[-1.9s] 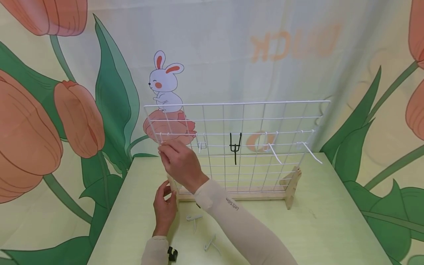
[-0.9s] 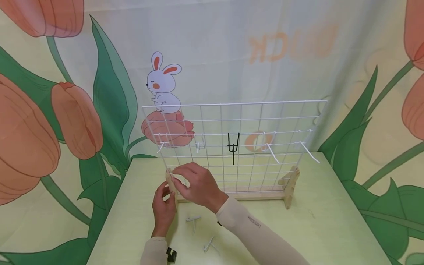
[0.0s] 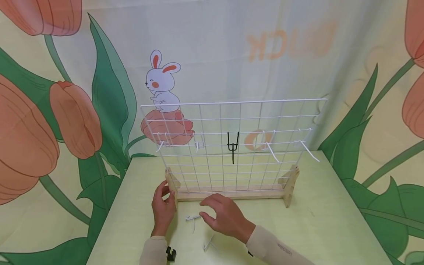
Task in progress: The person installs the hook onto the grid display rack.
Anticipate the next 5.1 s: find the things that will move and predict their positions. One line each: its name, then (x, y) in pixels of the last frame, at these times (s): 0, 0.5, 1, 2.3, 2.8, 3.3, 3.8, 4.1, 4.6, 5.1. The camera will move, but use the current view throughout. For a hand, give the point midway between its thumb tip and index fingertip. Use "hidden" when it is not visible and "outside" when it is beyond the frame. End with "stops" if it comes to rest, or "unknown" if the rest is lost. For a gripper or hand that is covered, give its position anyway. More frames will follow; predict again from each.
small white metal hook: (209, 244) (209, 244) (209, 244) (210, 243) (212, 239) (220, 222) (230, 207) (233, 201) (239, 191) (242, 182)
right hand: (201, 204) (208, 221) (212, 234) (214, 235) (216, 229) (223, 215) (232, 202) (236, 197) (240, 186) (243, 177)

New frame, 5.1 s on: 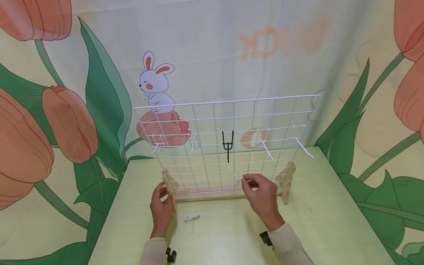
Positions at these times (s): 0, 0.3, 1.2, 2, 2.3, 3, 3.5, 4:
small white metal hook: (239, 180) (241, 176) (245, 160) stops
right hand: (240, 175) (242, 170) (246, 157) (242, 163) (240, 164) (242, 170) (235, 179) (224, 189)

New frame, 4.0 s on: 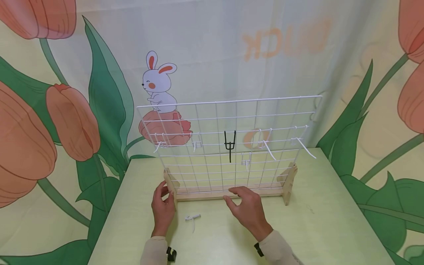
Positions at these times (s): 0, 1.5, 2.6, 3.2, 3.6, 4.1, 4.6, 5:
right hand: (225, 189) (193, 211) (189, 216) (196, 214) (198, 213) (199, 212) (199, 209) (201, 206)

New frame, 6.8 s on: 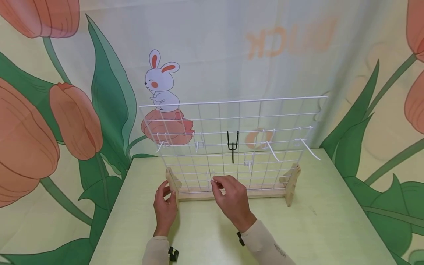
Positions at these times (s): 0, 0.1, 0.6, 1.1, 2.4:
small white metal hook: (209, 178) (210, 175) (213, 162) (215, 160) (218, 163)
right hand: (212, 177) (213, 175) (214, 163) (213, 160) (217, 171)

